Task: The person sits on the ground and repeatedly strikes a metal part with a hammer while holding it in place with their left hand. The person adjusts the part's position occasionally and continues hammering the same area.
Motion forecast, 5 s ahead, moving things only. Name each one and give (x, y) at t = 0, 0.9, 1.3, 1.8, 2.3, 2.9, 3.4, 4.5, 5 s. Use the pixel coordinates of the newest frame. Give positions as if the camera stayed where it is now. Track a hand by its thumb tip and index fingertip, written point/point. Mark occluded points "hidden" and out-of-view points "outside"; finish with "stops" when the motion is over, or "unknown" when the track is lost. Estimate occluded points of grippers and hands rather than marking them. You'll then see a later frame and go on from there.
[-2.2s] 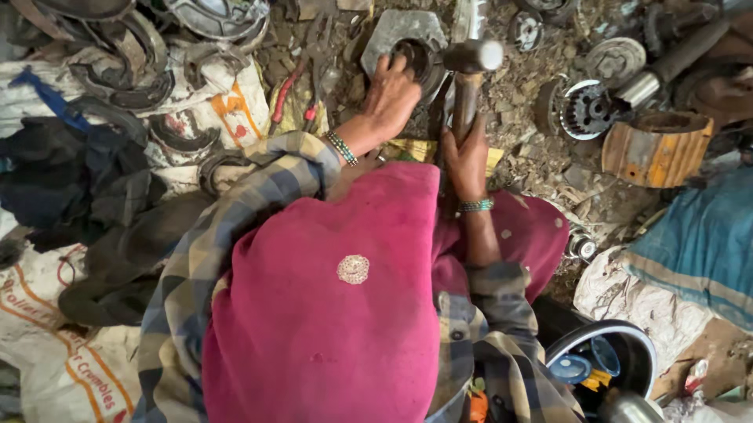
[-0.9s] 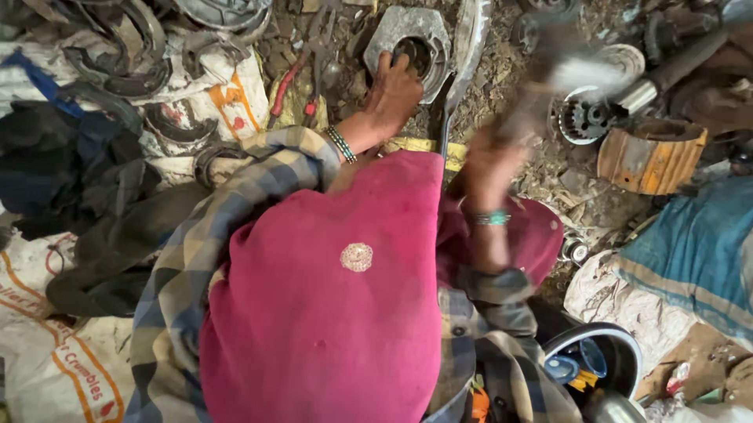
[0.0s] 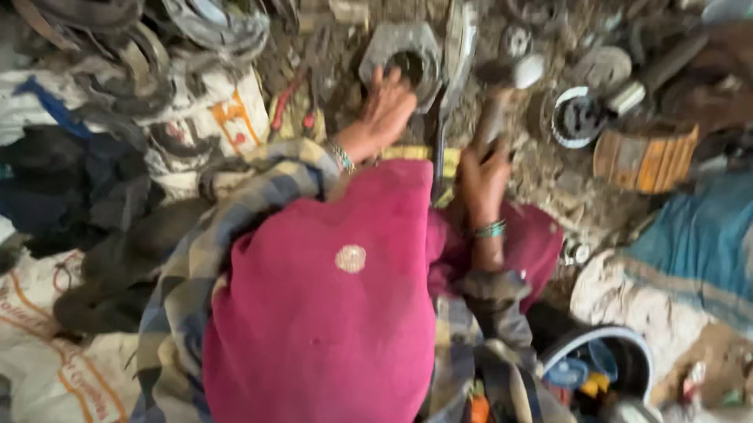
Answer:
wooden-handled hammer: (497, 108) (654, 112) (458, 113) (696, 133) (609, 120) (492, 122) (638, 132) (561, 111) (461, 114)
curved metal brake shoe: (426, 65) (429, 62) (428, 63) (430, 62) (429, 61) (427, 56) (434, 55) (439, 38) (440, 36)
left hand: (413, 101)/(409, 106) (407, 105)/(405, 107) (411, 102)/(408, 103) (401, 110)/(403, 110) (404, 105)/(407, 107) (403, 104)/(402, 107) (415, 95)/(415, 97) (414, 80)/(418, 85) (419, 69)/(423, 71)
right hand: (466, 155)/(488, 142) (610, 113)/(622, 97) (460, 140)/(484, 127) (678, 141)/(693, 117) (550, 147)/(585, 136) (465, 166)/(489, 151) (527, 133)/(561, 122) (521, 142)/(548, 130) (455, 144)/(477, 130)

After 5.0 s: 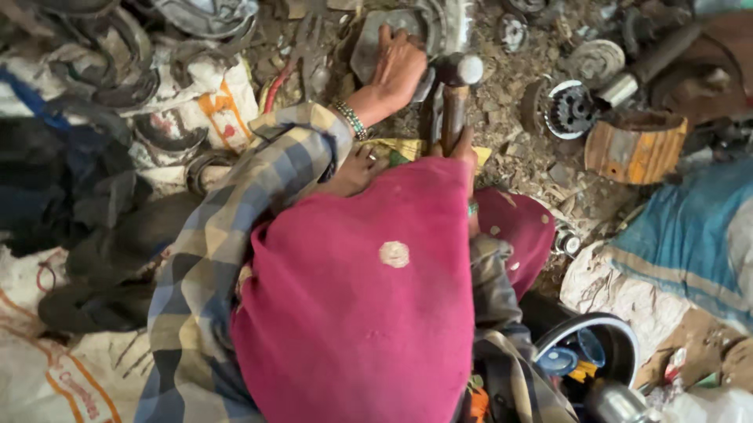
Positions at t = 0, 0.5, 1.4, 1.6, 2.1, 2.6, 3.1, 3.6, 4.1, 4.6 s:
wooden-handled hammer: (454, 106) (683, 151) (485, 127) (487, 129) (488, 130) (488, 127) (583, 118) (467, 92) (663, 142) (654, 132)
curved metal brake shoe: (433, 26) (435, 28) (405, 29) (407, 64) (423, 61) stops
left hand: (412, 59)/(416, 61) (411, 66)/(415, 67) (427, 35)/(415, 36) (424, 41)/(394, 54) (423, 107)/(405, 45) (391, 92)/(398, 71) (403, 91)/(404, 84) (403, 92)/(409, 86) (406, 99)/(405, 93) (404, 97)/(403, 93)
right hand: (448, 136)/(470, 122) (640, 138)/(717, 118) (463, 140)/(470, 138) (465, 140)/(473, 137) (468, 142)/(473, 139) (467, 138)/(473, 136) (519, 132)/(547, 123) (454, 120)/(483, 91) (611, 112)/(677, 90) (589, 132)/(642, 111)

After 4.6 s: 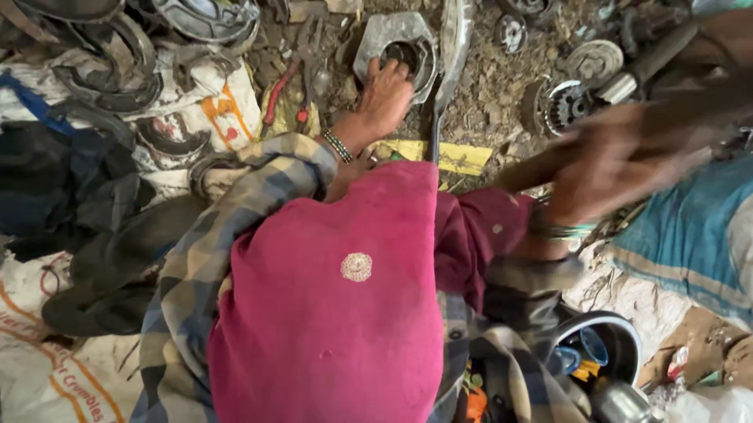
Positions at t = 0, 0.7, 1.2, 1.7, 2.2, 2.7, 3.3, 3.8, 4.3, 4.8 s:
wooden-handled hammer: (653, 132) (643, 121) (475, 104) (672, 163) (477, 108) (605, 127) (668, 156) (527, 116) (451, 107) (665, 157)
curved metal brake shoe: (424, 59) (422, 59) (413, 65) (424, 53) (419, 56) (422, 55) (421, 49) (421, 48) (420, 49) (420, 43)
left hand: (404, 99)/(403, 95) (405, 103)/(402, 98) (398, 107)/(395, 105) (404, 96)/(413, 77) (405, 97)/(403, 97) (408, 93)/(406, 86) (404, 93)/(405, 90) (403, 93)/(405, 90) (407, 96)/(406, 92) (403, 82)/(408, 69)
right hand: (589, 132)/(641, 110) (583, 115)/(630, 101) (453, 136)/(475, 122) (631, 140)/(715, 122) (453, 143)/(477, 123) (514, 125)/(555, 102) (616, 157)/(627, 132) (493, 150)/(512, 139) (451, 140)/(476, 124) (598, 155)/(670, 133)

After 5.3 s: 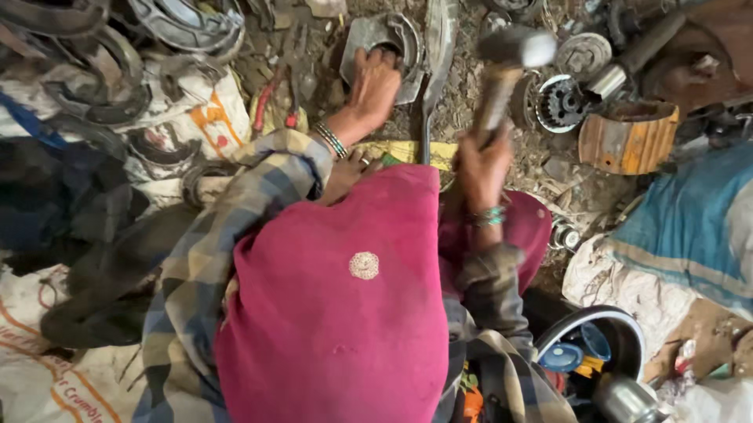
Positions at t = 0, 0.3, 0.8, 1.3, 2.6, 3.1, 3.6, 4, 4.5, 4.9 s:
wooden-handled hammer: (495, 100) (673, 114) (521, 92) (435, 99) (503, 116) (501, 121) (502, 105) (506, 100) (501, 107) (501, 107)
curved metal brake shoe: (407, 38) (408, 41) (409, 34) (402, 23) (387, 32) (366, 59) (355, 76) (372, 62) (385, 37) (389, 41)
left hand: (388, 84)/(395, 73) (395, 81)/(394, 75) (387, 73)/(391, 62) (388, 59)/(392, 58) (380, 53)/(372, 31) (357, 66)/(359, 44) (343, 84)/(352, 46) (364, 77)/(358, 41) (377, 55)/(359, 19) (369, 53)/(377, 22)
right hand: (465, 137)/(486, 126) (621, 136)/(685, 110) (491, 129)/(511, 115) (438, 135)/(460, 113) (483, 127)/(486, 124) (476, 130)/(521, 116) (474, 130)/(512, 106) (473, 130)/(489, 112) (416, 151)/(433, 145) (432, 143)/(426, 147)

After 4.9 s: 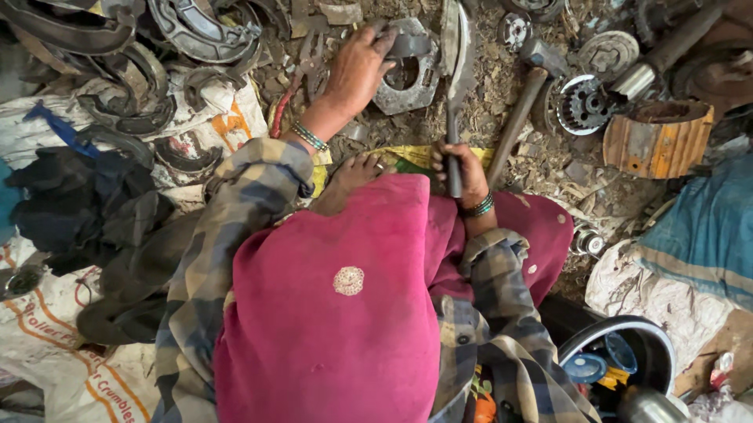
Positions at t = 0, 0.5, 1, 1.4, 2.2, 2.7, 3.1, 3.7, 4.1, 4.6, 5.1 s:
curved metal brake shoe: (406, 45) (412, 42) (417, 40) (418, 35) (415, 37) (415, 41) (419, 41) (418, 39) (420, 39) (412, 34) (419, 37)
long curved machete: (456, 76) (503, 68) (364, 98) (330, 91) (445, 71) (437, 57) (442, 64) (411, 81) (642, 79) (510, 62) (424, 70)
left hand: (386, 57)/(394, 26) (397, 61)/(397, 31) (403, 52)/(405, 28) (400, 48)/(394, 40) (402, 54)/(396, 50) (398, 44)/(394, 46) (401, 44)/(396, 40) (398, 42)/(396, 39) (400, 48)/(396, 48) stops
right hand: (449, 146)/(443, 150) (461, 145)/(466, 142) (486, 131)/(501, 114) (489, 113)/(487, 103) (510, 109)/(512, 104) (462, 120)/(458, 123) (486, 100)/(488, 94) (491, 106)/(502, 90) (619, 104)/(631, 81) (524, 102)/(523, 101) (449, 136)/(455, 133)

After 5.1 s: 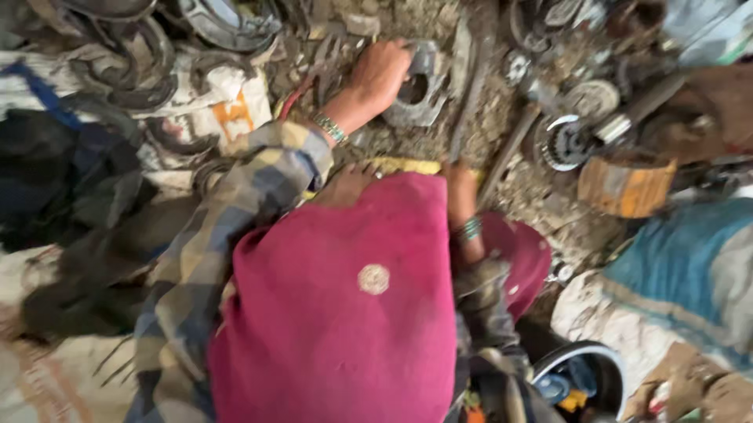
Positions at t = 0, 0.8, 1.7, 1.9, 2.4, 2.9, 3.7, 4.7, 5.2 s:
long curved machete: (474, 85) (628, 70) (654, 133) (476, 84) (481, 85) (675, 187) (450, 84) (641, 97) (515, 76)
right hand: (441, 155)/(445, 154) (551, 129)/(544, 126) (519, 132)/(516, 126) (444, 149)/(454, 146) (456, 134)/(461, 130) (578, 159)/(576, 135) (430, 138)/(443, 127) (538, 153)/(559, 134) (471, 142)/(482, 136)

